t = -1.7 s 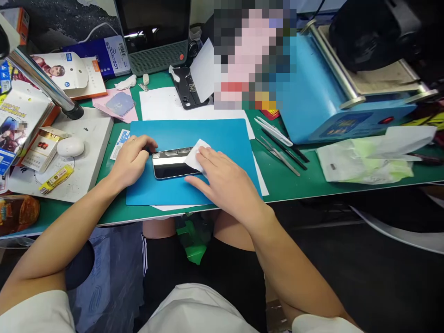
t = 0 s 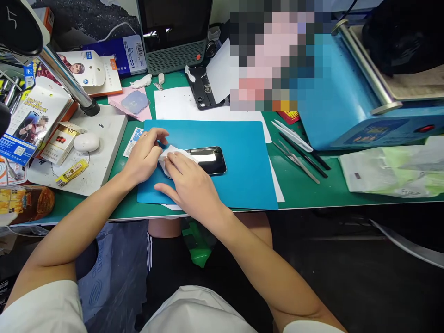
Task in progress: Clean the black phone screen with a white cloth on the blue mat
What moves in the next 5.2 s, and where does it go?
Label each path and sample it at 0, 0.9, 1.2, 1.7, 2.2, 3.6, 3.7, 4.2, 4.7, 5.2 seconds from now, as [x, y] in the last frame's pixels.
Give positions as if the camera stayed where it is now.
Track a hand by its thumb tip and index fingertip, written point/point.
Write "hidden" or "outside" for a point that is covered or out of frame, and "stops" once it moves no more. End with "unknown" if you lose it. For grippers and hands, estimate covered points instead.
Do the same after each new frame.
white cloth: [170, 158] [182, 164] [213, 161] [219, 158] [209, 156] [173, 179] [182, 169] [216, 156] [222, 155] [182, 152]
left hand: [159, 151]/[168, 140] [165, 152]/[171, 151] [171, 155]/[173, 151] [164, 148]/[170, 145] [167, 161]/[175, 131] [169, 172]/[177, 157] [175, 180]/[183, 155] [176, 177]/[181, 151] [175, 175]/[168, 154] [178, 180]/[170, 155]
right hand: [153, 187]/[163, 162] [162, 196]/[173, 162] [194, 192]/[205, 159] [198, 186]/[208, 155] [187, 185]/[201, 153] [186, 181]/[170, 184] [192, 177]/[178, 183] [225, 166]/[214, 168] [239, 161]/[218, 162] [190, 184]/[176, 157]

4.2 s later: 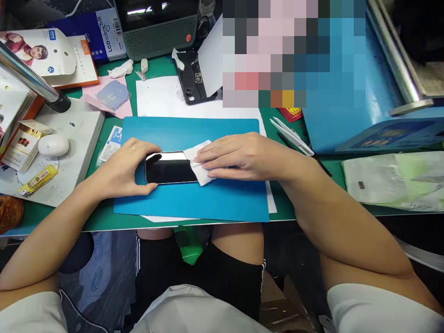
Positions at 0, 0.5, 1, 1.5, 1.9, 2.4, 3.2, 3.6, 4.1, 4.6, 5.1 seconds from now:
white cloth: [200, 162] [207, 161] [163, 157] [151, 166] [185, 176] [202, 164] [149, 166] [192, 176] [212, 159] [208, 154] [201, 154]
left hand: [156, 185]/[162, 156] [155, 183]/[148, 159] [158, 188]/[150, 160] [149, 191]/[158, 151] [157, 183]/[160, 138] [155, 181]/[161, 139] [162, 199]/[158, 140] [160, 193]/[163, 146] [160, 186]/[164, 144] [161, 186]/[165, 148] [161, 184]/[164, 148]
right hand: [209, 175]/[199, 175] [225, 169]/[203, 169] [171, 193]/[156, 162] [159, 219]/[143, 179] [198, 197]/[179, 183] [215, 174]/[196, 168] [156, 187]/[143, 169] [203, 194]/[186, 185] [217, 161]/[202, 163] [212, 156]/[201, 160] [203, 153]/[196, 155]

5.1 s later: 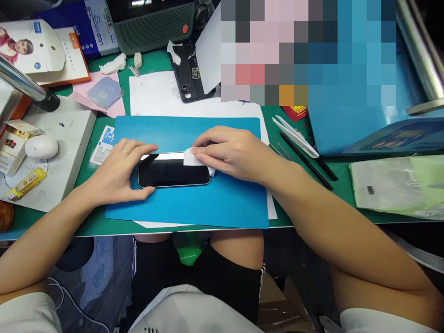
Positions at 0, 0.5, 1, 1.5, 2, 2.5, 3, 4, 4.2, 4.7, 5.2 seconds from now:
white cloth: [196, 158] [181, 168] [185, 170] [152, 174] [142, 173] [138, 179] [139, 173] [201, 177] [202, 172] [203, 132] [187, 130]
left hand: [154, 189]/[157, 151] [153, 188]/[157, 152] [153, 187]/[157, 152] [156, 190]/[156, 150] [149, 182]/[159, 148] [149, 182]/[158, 151] [150, 184]/[156, 155] [155, 193]/[151, 159] [154, 194]/[149, 153] [152, 191]/[146, 158] [163, 203]/[157, 143]
right hand: [198, 157]/[192, 158] [190, 182]/[180, 176] [184, 196]/[178, 181] [154, 203]/[146, 178] [149, 210]/[137, 180] [148, 210]/[137, 179] [146, 206]/[137, 182] [213, 189]/[200, 185] [211, 181]/[198, 174] [199, 133]/[188, 135] [194, 170]/[181, 134]

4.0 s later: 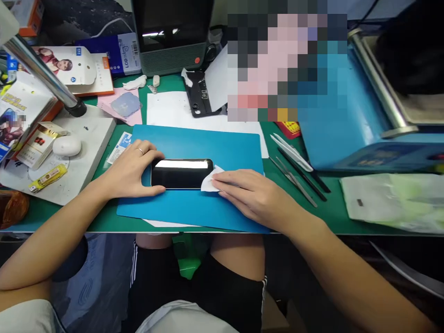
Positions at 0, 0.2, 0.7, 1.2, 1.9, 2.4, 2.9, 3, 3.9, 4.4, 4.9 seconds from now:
white cloth: [212, 179] [213, 175] [216, 140] [206, 135] stops
black-screen smartphone: [182, 174] [184, 173] [184, 174] [190, 172] [203, 167] [199, 176] [202, 180] [201, 181] [193, 183] [194, 182] [199, 165]
clear glass screen protector: hidden hidden hidden hidden hidden hidden hidden hidden [206, 182] [211, 182] [202, 157]
left hand: [167, 192]/[164, 161] [167, 193]/[162, 156] [164, 191]/[160, 161] [177, 200]/[179, 144] [197, 208]/[199, 139] [198, 212]/[202, 147] [200, 219]/[205, 153] [199, 218]/[206, 153] [202, 217]/[205, 154] [201, 216]/[205, 156] [190, 192]/[190, 143]
right hand: [222, 191]/[209, 188] [221, 184]/[208, 177] [212, 140]/[201, 142] [209, 170]/[198, 140] [185, 210]/[196, 141] [179, 218]/[187, 160] [182, 222]/[190, 161] [182, 224]/[192, 161] [183, 223]/[197, 166] [186, 220]/[198, 166] unknown

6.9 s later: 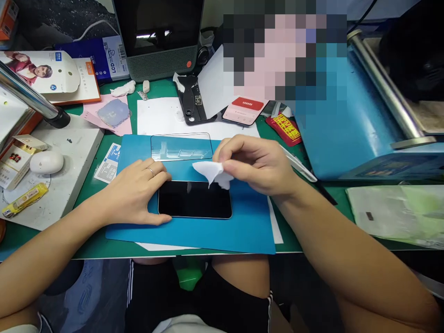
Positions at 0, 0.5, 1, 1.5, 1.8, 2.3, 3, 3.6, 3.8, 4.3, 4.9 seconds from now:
white cloth: [212, 172] [226, 145] [213, 156] [232, 148] [236, 140] [230, 172] [218, 186] [227, 172] [225, 180] [231, 192] [221, 190]
left hand: [170, 216]/[169, 184] [168, 217]/[163, 190] [167, 215]/[163, 192] [163, 210]/[165, 189] [165, 212]/[167, 188] [165, 214]/[167, 189] [163, 210]/[168, 188] stops
right hand: [218, 166]/[222, 169] [238, 132]/[241, 131] [219, 155]/[223, 156] [239, 155]/[254, 147] [243, 152]/[252, 145] [245, 188]/[237, 190] [229, 195]/[222, 202] [241, 186]/[232, 194] [239, 197]/[223, 199] [240, 205]/[225, 206] [229, 207]/[215, 204]

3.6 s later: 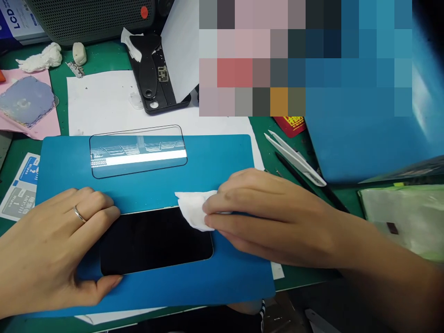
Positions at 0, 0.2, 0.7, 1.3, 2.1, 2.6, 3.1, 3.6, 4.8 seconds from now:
white cloth: [196, 209] [195, 218] [206, 236] [190, 232] [188, 222] [179, 229] [113, 237] [120, 256] [134, 193]
black-screen smartphone: [157, 240] [156, 241] [156, 240] [156, 239] [158, 240] [158, 238] [160, 233] [152, 246] [138, 198]
left hand: [115, 257]/[119, 223] [116, 258]/[119, 223] [115, 256]/[120, 222] [117, 255]/[119, 223] [118, 264]/[117, 230] [122, 262]/[116, 232] [127, 271]/[107, 219] [115, 269]/[128, 211] [118, 221]/[114, 170]
right hand: [223, 218]/[209, 231] [220, 234]/[198, 235] [223, 249]/[202, 243] [207, 252]/[188, 242] [208, 257]/[192, 254] [192, 277]/[173, 239] [85, 315]/[107, 226] [98, 313]/[110, 250] [127, 235]/[123, 199]

